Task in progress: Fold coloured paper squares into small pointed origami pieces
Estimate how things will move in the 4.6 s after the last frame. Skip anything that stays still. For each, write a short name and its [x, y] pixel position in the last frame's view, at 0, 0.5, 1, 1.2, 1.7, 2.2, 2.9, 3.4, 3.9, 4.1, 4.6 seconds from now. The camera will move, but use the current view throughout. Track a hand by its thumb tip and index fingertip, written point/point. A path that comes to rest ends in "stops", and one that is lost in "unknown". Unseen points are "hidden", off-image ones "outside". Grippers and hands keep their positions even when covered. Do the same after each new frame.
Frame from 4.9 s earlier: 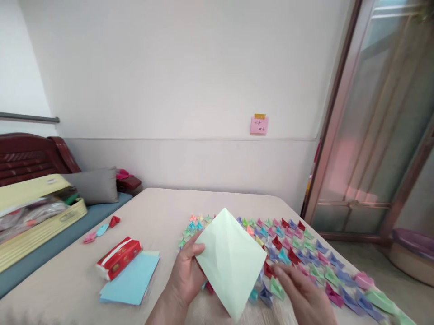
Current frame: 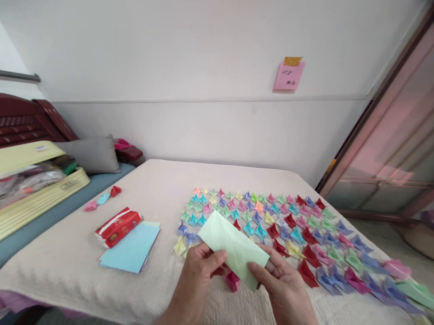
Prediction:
pale green paper square: [234, 247] [232, 250] [242, 263] [240, 259] [238, 245] [240, 245] [235, 242] [234, 248] [236, 264] [224, 248] [226, 241]
left hand: [229, 248]/[232, 252] [225, 246]/[232, 249] [230, 252]/[230, 269] [226, 250]/[227, 268] [227, 250]/[230, 263] [234, 257]/[224, 241] [227, 256]/[230, 266] [230, 251]/[232, 260] [232, 260]/[236, 265] [221, 246]/[224, 246] [231, 251]/[238, 252]
right hand: [250, 258]/[248, 247] [260, 250]/[254, 243] [252, 256]/[251, 267] [250, 256]/[248, 263] [247, 254]/[244, 264] [250, 254]/[255, 240] [252, 254]/[251, 237] [244, 260]/[245, 236] [252, 257]/[246, 242] [255, 273]/[252, 243] [246, 258]/[244, 272]

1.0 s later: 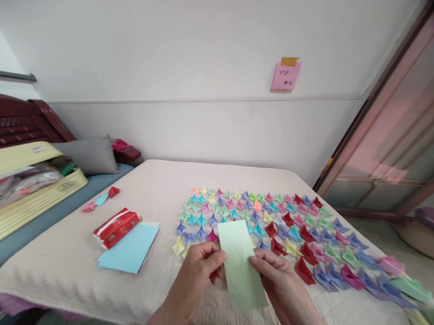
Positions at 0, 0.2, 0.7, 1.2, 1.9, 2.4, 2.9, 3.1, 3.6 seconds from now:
pale green paper square: [240, 262] [238, 258] [236, 243] [238, 244] [233, 241] [232, 247] [234, 262] [222, 247] [224, 240]
left hand: [228, 251]/[228, 268] [224, 248]/[225, 267] [225, 249]/[228, 261] [232, 256]/[222, 240] [225, 254]/[228, 265] [228, 250]/[230, 258] [230, 259]/[234, 263] [219, 245]/[222, 245] [229, 250]/[236, 251]
right hand: [249, 254]/[249, 265] [248, 255]/[246, 261] [245, 253]/[241, 263] [247, 252]/[252, 239] [249, 253]/[249, 236] [242, 259]/[243, 235] [249, 255]/[244, 241] [253, 271]/[250, 241] [244, 256]/[242, 270]

